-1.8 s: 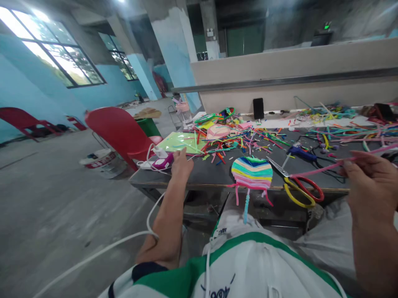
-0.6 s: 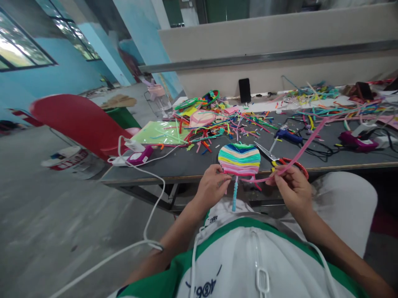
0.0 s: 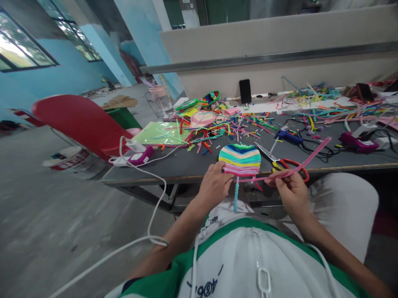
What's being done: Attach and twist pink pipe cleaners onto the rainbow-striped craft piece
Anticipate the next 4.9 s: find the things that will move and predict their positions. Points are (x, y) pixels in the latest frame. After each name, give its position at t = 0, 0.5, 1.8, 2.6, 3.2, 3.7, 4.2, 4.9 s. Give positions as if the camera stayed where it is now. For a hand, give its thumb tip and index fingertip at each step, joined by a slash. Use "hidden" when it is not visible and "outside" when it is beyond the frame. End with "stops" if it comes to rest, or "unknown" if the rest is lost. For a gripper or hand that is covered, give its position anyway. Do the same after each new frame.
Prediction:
rainbow-striped round craft piece: (240, 161) (240, 161) (240, 161) (248, 161) (242, 160) stops
long pink pipe cleaner: (284, 175) (280, 177) (273, 179) (273, 180) (271, 180) (272, 181) (275, 180) (279, 180)
left hand: (231, 180)/(235, 177) (232, 182)/(229, 187) (234, 182)/(232, 186) (242, 155)/(245, 157) (149, 112)/(146, 113) (125, 100)/(130, 97) (200, 136)/(197, 127) (229, 183)/(235, 178)
right hand: (276, 178)/(276, 176) (273, 179)/(275, 178) (267, 181)/(271, 181) (268, 181)/(270, 181) (267, 181)/(268, 180) (267, 181)/(268, 180) (269, 182)/(269, 181) (271, 182)/(272, 181)

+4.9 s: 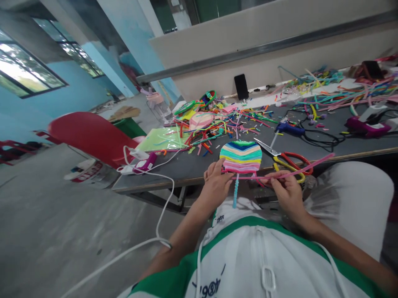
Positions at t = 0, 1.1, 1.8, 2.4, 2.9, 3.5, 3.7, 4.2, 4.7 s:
long pink pipe cleaner: (280, 175) (271, 186) (268, 189) (266, 176) (259, 170) (243, 174) (242, 173) (235, 172) (232, 169)
left hand: (230, 182)/(235, 176) (232, 180)/(233, 177) (229, 182)/(232, 179) (228, 177)/(230, 177) (228, 176)/(231, 177) (209, 164)/(209, 165) (207, 162)/(206, 162) (225, 153)/(225, 154) (235, 152)/(235, 152)
right hand: (272, 178)/(273, 176) (268, 188)/(267, 186) (270, 191)/(269, 188) (267, 178)/(264, 175) (250, 176)/(246, 155) (250, 177)/(245, 163) (254, 168)/(253, 162) (244, 160)/(239, 156) (235, 158)/(236, 164)

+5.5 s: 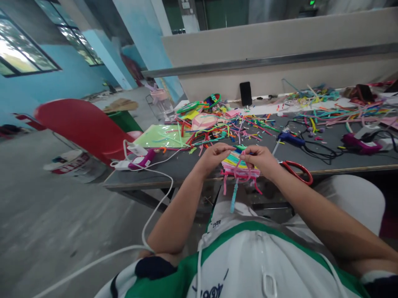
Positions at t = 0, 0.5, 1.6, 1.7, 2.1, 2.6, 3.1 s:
left hand: (232, 153)/(236, 150) (232, 167)/(238, 167) (249, 158)/(249, 158) (248, 160)/(248, 158) (245, 161)/(247, 159) (236, 164)/(237, 163) (230, 165)/(227, 164)
right hand: (239, 157)/(243, 158) (243, 149)/(246, 152) (243, 144)/(245, 145) (242, 144)/(244, 145) (244, 143)/(246, 145) (254, 143)/(258, 145) (256, 145)/(261, 149)

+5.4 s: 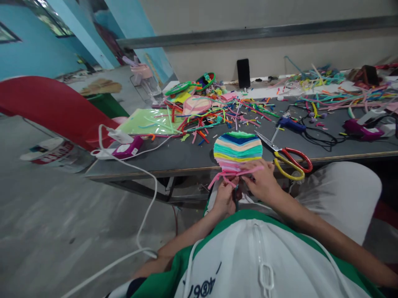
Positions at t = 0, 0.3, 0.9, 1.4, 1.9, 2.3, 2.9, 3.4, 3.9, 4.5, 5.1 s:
long pink pipe cleaner: (238, 173) (240, 175) (245, 172) (250, 171) (247, 170) (246, 170) (245, 171) (238, 174) (239, 178) stops
right hand: (243, 175)/(239, 170) (240, 176)/(238, 176) (245, 173)/(243, 175) (248, 173)/(248, 174) (250, 170)/(250, 170) (250, 170)/(249, 172) (252, 174)/(251, 172) (258, 170)/(256, 171) (255, 172)/(253, 179) stops

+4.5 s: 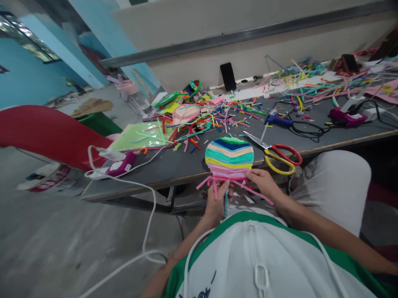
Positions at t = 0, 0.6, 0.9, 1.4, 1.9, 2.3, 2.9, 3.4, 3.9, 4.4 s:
left hand: (229, 181)/(230, 185) (227, 180)/(228, 187) (226, 179)/(227, 185) (226, 180)/(230, 188) (228, 180)/(231, 188) (228, 181)/(232, 188) (228, 181)/(231, 187) (229, 180)/(233, 186) stops
right hand: (245, 172)/(246, 181) (247, 172)/(247, 181) (247, 172)/(248, 182) (238, 190)/(245, 178) (238, 186)/(241, 181) (240, 182)/(240, 183) (246, 176)/(243, 186) stops

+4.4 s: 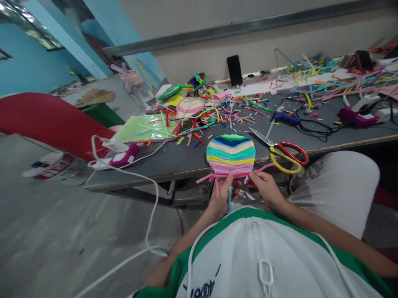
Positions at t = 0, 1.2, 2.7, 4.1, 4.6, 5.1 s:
long pink pipe cleaner: (235, 175) (235, 177) (229, 178) (225, 177) (212, 177) (221, 179)
left hand: (233, 176)/(240, 183) (236, 176)/(240, 187) (240, 178)/(243, 188) (209, 192)/(208, 186) (241, 180)/(238, 181) (256, 193)/(258, 199)

